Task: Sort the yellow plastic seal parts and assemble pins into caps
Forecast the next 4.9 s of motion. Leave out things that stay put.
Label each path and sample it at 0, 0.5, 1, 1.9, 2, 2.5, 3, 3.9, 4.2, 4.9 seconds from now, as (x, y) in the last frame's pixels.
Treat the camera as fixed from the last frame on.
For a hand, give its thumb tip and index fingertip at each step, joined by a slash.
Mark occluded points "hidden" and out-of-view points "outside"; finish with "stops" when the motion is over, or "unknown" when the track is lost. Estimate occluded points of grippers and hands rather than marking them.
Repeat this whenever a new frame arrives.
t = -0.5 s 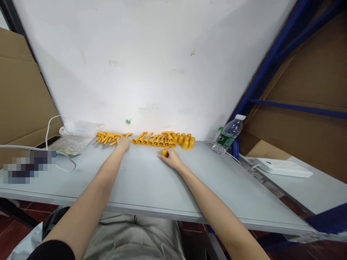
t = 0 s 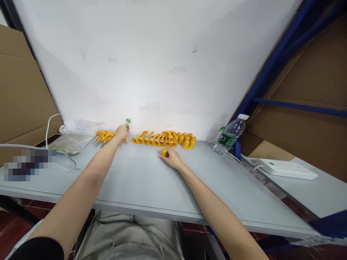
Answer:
yellow plastic seal cap: (164, 152) (163, 151) (154, 148) (150, 146) (151, 145) (152, 144) (149, 148) (146, 142) stops
yellow T-handled seal pin: (126, 138) (131, 147) (136, 152) (135, 146) (135, 146) (135, 145) (137, 149) (135, 143) stops
left hand: (127, 130)/(129, 129) (131, 139)/(130, 140) (137, 150)/(135, 152) (131, 148)/(133, 143) (131, 148)/(133, 143) (131, 148)/(132, 143) (135, 151)/(136, 147) (132, 145)/(134, 139) stops
right hand: (159, 155)/(164, 156) (158, 154)/(161, 154) (150, 152)/(153, 153) (152, 149)/(148, 143) (154, 149)/(149, 142) (155, 147)/(151, 141) (151, 150)/(144, 144) (150, 143)/(149, 142) (151, 142)/(152, 150) (150, 143)/(149, 143)

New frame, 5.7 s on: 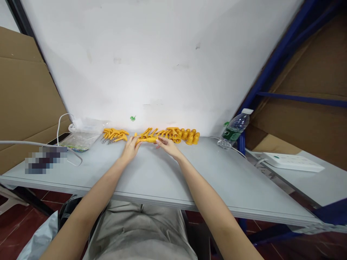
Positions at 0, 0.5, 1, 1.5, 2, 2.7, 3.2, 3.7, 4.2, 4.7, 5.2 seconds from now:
yellow plastic seal cap: (152, 139) (151, 140) (151, 139) (153, 140) (158, 140) (168, 133) hidden hidden hidden hidden hidden
yellow plastic seal cap: hidden hidden hidden hidden hidden hidden hidden (190, 142) (189, 142) (187, 141) (180, 146)
left hand: (140, 142)/(141, 137) (141, 142)/(141, 136) (141, 142)/(141, 136) (141, 143)/(141, 136) (140, 141)/(135, 129) (139, 144)/(138, 134) (140, 147)/(140, 137) (140, 148)/(141, 138) (141, 149)/(141, 138) (141, 149)/(141, 138) (141, 151)/(142, 144)
right hand: (155, 141)/(153, 137) (154, 141)/(153, 137) (154, 140)/(154, 136) (154, 144)/(154, 135) (154, 142)/(153, 135) (171, 139)/(166, 133) (171, 135)/(172, 128) (188, 140)/(187, 137) (189, 141)/(188, 138) (188, 139)/(186, 140) (178, 145)/(177, 144)

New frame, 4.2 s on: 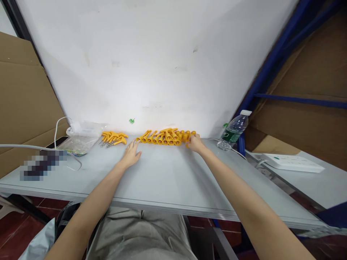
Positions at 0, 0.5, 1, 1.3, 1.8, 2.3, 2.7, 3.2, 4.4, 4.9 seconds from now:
yellow plastic seal cap: (188, 144) (187, 143) (180, 149) (174, 151) (172, 150) (164, 148) (156, 148) (154, 148) (155, 143) (152, 143)
yellow T-handled seal pin: hidden hidden (118, 142) (118, 142) (118, 139) (124, 132) (128, 140) (131, 141) hidden (140, 142)
left hand: (140, 152)/(140, 141) (140, 152)/(140, 141) (140, 154)/(141, 147) (134, 149)/(133, 140) (120, 143)/(121, 141) (126, 132)/(126, 132) (133, 140)/(130, 141) (134, 137)/(134, 139) unknown
right hand: (188, 143)/(188, 140) (187, 141)/(186, 142) (178, 147)/(177, 146) (169, 152)/(172, 151) (167, 152)/(172, 150) (159, 150)/(164, 148) (150, 152)/(154, 147) (154, 152)/(152, 147) (155, 145)/(154, 138) (155, 145)/(153, 141)

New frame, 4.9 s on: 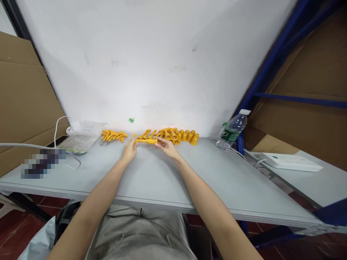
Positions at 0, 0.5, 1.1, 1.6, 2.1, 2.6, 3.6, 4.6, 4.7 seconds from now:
yellow plastic seal cap: (152, 142) (154, 140) (154, 139) (153, 140) (154, 139) (154, 139) (150, 140) (169, 132) hidden
yellow T-handled seal pin: (140, 141) (142, 139) (142, 140) (142, 140) (142, 140) (142, 141) (140, 140) (160, 130) hidden
right hand: (154, 143)/(153, 140) (157, 137)/(155, 144) (155, 141)/(155, 135) (156, 139)/(155, 139) (156, 141)/(156, 139) (156, 140)/(155, 137) (153, 140)/(155, 137) (167, 134)/(168, 128) (176, 133)/(177, 127)

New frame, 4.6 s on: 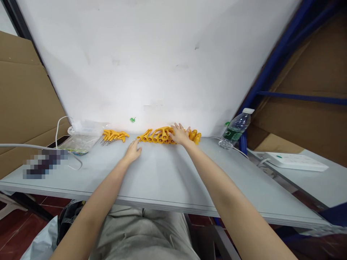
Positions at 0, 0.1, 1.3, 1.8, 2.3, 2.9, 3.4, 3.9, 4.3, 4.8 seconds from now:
yellow plastic seal cap: (197, 139) (197, 140) (194, 142) (192, 143) (193, 141) (173, 130) (168, 139) (161, 143) (158, 144) (157, 141)
yellow T-handled seal pin: hidden hidden (117, 137) (123, 133) (132, 133) (137, 147) (137, 146) (141, 147) (142, 146) (142, 143)
left hand: (140, 148)/(141, 139) (141, 148)/(142, 140) (121, 140)/(123, 137) (121, 133)/(120, 135) (130, 131)/(126, 130) (137, 142)/(135, 140) (138, 147)/(140, 144) (138, 148)/(140, 147) (138, 148)/(141, 146) (139, 146)/(142, 143)
right hand: (169, 134)/(170, 127) (178, 132)/(178, 127) (190, 145)/(193, 139) (188, 146)/(189, 143) (189, 142)/(191, 140) (169, 132)/(171, 128) (165, 140)/(166, 139) (162, 146)/(158, 140) (161, 147)/(155, 140) (157, 144)/(154, 140)

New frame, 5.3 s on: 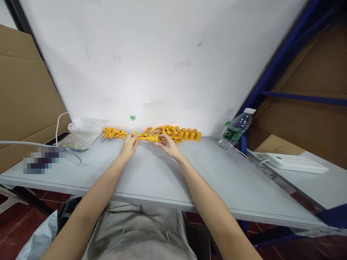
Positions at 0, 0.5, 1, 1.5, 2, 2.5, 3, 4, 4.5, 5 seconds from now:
yellow plastic seal cap: (152, 139) (154, 139) (153, 140) (154, 139) (155, 139) (155, 140) (155, 140) (156, 140) (154, 140) (158, 127)
yellow T-handled seal pin: (141, 139) (143, 139) (143, 140) (144, 139) (143, 141) (144, 141) (144, 141) (144, 140) (143, 140) (147, 125)
left hand: (138, 140)/(140, 136) (139, 141)/(142, 137) (142, 141)/(143, 136) (143, 142)/(143, 137) (143, 142)/(143, 139) (143, 142)/(143, 138) (143, 142)/(143, 138) (143, 141)/(143, 138) (143, 141)/(142, 138) (139, 137)/(135, 129)
right hand: (155, 142)/(156, 137) (156, 138)/(158, 141) (156, 137)/(160, 145) (156, 141)/(157, 137) (157, 140)/(158, 136) (159, 135)/(161, 143) (158, 138)/(160, 140) (160, 131)/(160, 143) (157, 134)/(158, 140) (153, 125)/(156, 125)

